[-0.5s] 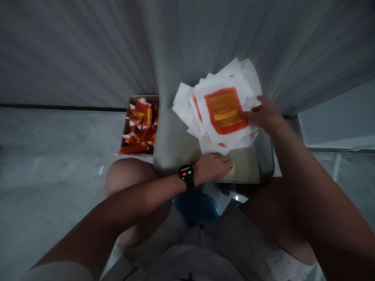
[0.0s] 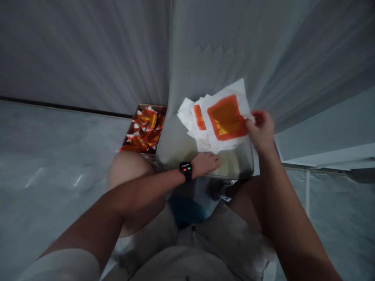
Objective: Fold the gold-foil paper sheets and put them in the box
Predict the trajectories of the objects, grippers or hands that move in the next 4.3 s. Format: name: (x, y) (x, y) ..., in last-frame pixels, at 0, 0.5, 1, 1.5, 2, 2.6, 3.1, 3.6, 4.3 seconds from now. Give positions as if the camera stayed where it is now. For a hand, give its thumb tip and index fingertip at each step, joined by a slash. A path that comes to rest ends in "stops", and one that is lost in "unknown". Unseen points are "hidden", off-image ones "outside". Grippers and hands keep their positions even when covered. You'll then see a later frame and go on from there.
white paper sheet with orange and gold foil square: (227, 118) (217, 114) (201, 158) (203, 170) (207, 158) (203, 162) (201, 162) (202, 159) (199, 156)
left hand: (217, 163)/(216, 163) (195, 147)/(191, 139) (181, 152)/(185, 147) (184, 169)/(191, 168) (195, 152)/(193, 140) (190, 173)/(195, 156) (183, 172)/(191, 167) (188, 158)/(195, 155) (193, 165)/(199, 153)
right hand: (246, 119)/(247, 114) (240, 131)/(242, 126) (220, 156)/(219, 156) (221, 182)/(209, 170) (220, 167)/(229, 161) (211, 176)/(209, 164) (218, 176)/(214, 172) (220, 157)/(221, 151) (196, 163)/(200, 151)

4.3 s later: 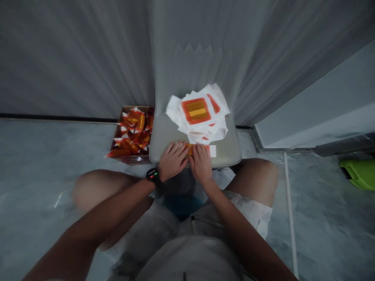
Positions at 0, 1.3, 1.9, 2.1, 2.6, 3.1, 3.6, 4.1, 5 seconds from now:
left hand: (187, 159)/(191, 147) (191, 161)/(189, 144) (189, 165)/(188, 150) (188, 160)/(188, 149) (187, 153)/(189, 145) (182, 158)/(189, 154) (184, 162)/(186, 160) (185, 169)/(193, 161) (179, 168)/(186, 159)
right hand: (190, 157)/(192, 146) (203, 160)/(212, 148) (205, 156)/(211, 145) (200, 152)/(206, 143) (205, 153)/(203, 151) (204, 154)/(200, 149) (203, 160)/(200, 159) (200, 153)/(200, 149) (190, 170)/(191, 152)

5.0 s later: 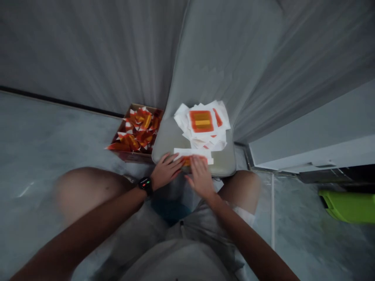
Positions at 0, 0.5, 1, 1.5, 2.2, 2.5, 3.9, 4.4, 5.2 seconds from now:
white paper sheet with orange and gold foil square: (192, 157) (192, 156) (192, 156) (190, 153) (189, 154) (192, 155) (177, 154) (173, 152) (173, 153)
left hand: (179, 169)/(186, 162) (183, 167)/(185, 165) (191, 157)/(187, 162) (190, 156)/(187, 160) (187, 152)/(184, 152) (185, 149)/(180, 142) (174, 159)/(178, 147) (175, 161)/(179, 144) (174, 158)/(181, 146)
right hand: (189, 172)/(193, 156) (198, 166)/(201, 158) (199, 163)/(199, 161) (194, 152)/(195, 145) (195, 150)/(194, 153) (203, 144)/(191, 153) (192, 150)/(193, 146) (185, 145)/(181, 143) (180, 147)/(180, 141)

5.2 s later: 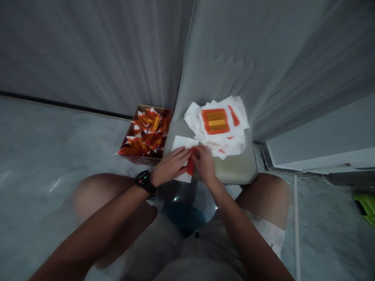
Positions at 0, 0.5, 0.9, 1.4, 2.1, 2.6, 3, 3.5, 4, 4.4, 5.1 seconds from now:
white paper sheet with orange and gold foil square: (186, 158) (182, 159) (181, 161) (182, 162) (199, 161) (183, 146) stops
left hand: (188, 165)/(195, 152) (186, 150)/(190, 143) (182, 150)/(191, 143) (187, 144)/(190, 140) (187, 152)/(187, 155) (172, 157)/(170, 157) (172, 158)/(171, 157) (173, 166)/(175, 165) (175, 164)/(175, 163) (175, 164)/(175, 162) (175, 178)/(180, 165)
right hand: (193, 152)/(193, 145) (194, 145)/(191, 141) (189, 150)/(185, 148) (190, 146)/(193, 145) (189, 148)/(186, 150) (183, 168)/(177, 164) (179, 158)/(181, 158) (179, 168)/(177, 165) (179, 159)/(180, 159) (179, 159)/(183, 155) (182, 173)/(179, 163)

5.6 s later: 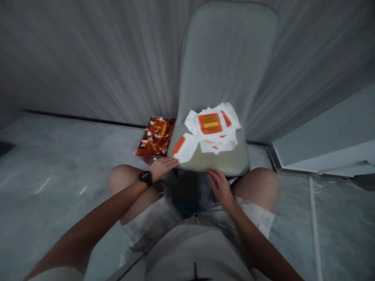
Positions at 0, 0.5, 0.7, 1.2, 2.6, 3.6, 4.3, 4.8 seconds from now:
white paper sheet with orange and gold foil square: (185, 148) (184, 146) (184, 147) (177, 147) (180, 150) (184, 149) (188, 153) (191, 158)
left hand: (171, 165)/(179, 163) (175, 166)/(180, 165) (178, 163)/(181, 161) (170, 139)/(173, 136) (175, 138)/(175, 140) (178, 142)/(177, 136) (177, 149)/(183, 145) (180, 170)/(184, 157)
right hand: (210, 175)/(205, 169) (205, 164)/(204, 163) (195, 148)/(197, 149) (186, 139)/(185, 141) (180, 139)/(180, 139) (186, 160)/(187, 157) (192, 166)/(191, 160) (202, 171)/(198, 163)

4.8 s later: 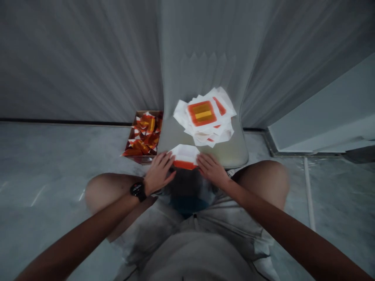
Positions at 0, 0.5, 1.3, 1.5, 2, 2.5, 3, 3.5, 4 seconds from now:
white paper sheet with orange and gold foil square: (185, 157) (188, 158) (189, 157) (189, 157) (189, 151) (191, 153) (189, 164) (201, 175) (210, 125)
left hand: (174, 171)/(177, 157) (174, 168)/(178, 161) (174, 162)/(180, 159) (173, 162)/(180, 159) (178, 151)/(180, 147) (182, 167)/(187, 152) (178, 170)/(185, 165) (189, 169)/(188, 168) (199, 122)/(196, 127)
right hand: (198, 169)/(193, 162) (201, 167)/(197, 162) (202, 165)/(197, 158) (202, 165)/(197, 159) (201, 151)/(199, 146) (199, 164)/(199, 150) (199, 168)/(195, 164) (211, 177)/(213, 183) (216, 132)/(212, 133)

